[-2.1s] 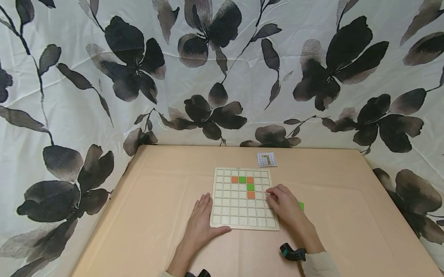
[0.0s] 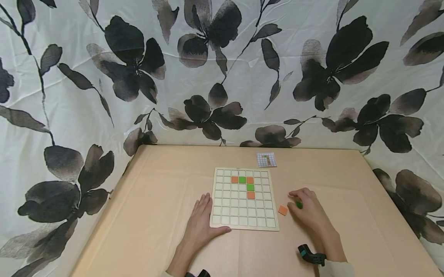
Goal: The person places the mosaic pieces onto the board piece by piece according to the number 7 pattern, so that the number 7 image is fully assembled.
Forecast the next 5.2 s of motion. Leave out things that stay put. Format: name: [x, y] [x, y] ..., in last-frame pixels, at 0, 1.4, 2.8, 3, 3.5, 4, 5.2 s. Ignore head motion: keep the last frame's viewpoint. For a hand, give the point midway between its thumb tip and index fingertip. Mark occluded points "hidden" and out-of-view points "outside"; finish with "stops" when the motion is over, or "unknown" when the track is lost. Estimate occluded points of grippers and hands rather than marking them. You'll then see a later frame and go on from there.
green square mosaic tile: [299, 205] [299, 205] [300, 204] [300, 204] [299, 202] [296, 200] [279, 194]
right hand: [289, 200] [297, 207] [298, 207] [298, 207] [298, 205] [295, 204] [280, 195]

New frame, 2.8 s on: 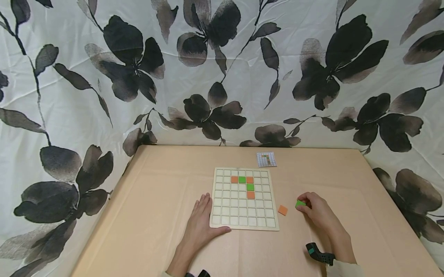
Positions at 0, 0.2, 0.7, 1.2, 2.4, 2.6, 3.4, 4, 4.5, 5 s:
green square mosaic tile: [300, 204] [300, 203] [299, 201] [296, 199] [279, 194] [276, 193] [265, 197] [259, 200] [254, 201] [251, 202]
right hand: [298, 207] [298, 207] [298, 205] [295, 203] [280, 194] [276, 194] [266, 197] [258, 200] [253, 203] [251, 203]

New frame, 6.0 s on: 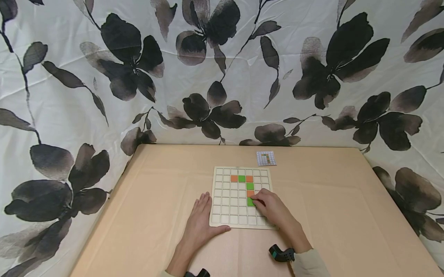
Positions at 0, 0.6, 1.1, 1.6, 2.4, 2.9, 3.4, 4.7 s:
right hand: [250, 203] [248, 207] [248, 209] [249, 207] [253, 205] [256, 205] [261, 204] [274, 211]

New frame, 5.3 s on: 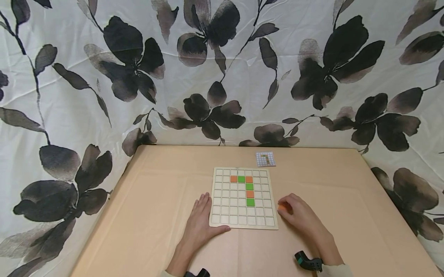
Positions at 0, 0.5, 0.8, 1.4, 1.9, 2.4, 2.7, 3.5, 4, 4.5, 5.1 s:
orange square mosaic tile: [282, 209] [282, 209] [282, 209] [282, 207] [283, 206] [281, 205] [279, 204] [272, 204] [268, 204] [263, 204] [257, 206]
right hand: [278, 209] [278, 210] [278, 211] [278, 210] [280, 208] [278, 207] [277, 206] [269, 206] [265, 206] [261, 207] [255, 210]

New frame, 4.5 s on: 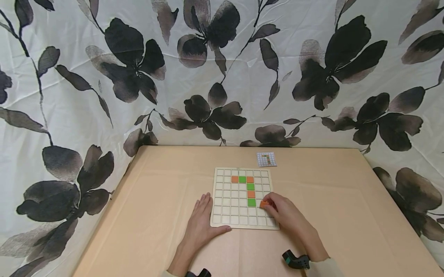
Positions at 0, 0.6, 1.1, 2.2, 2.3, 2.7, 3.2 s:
orange square mosaic tile: [264, 205] [258, 207] [254, 210] stops
right hand: [262, 207] [255, 210] [252, 213] stops

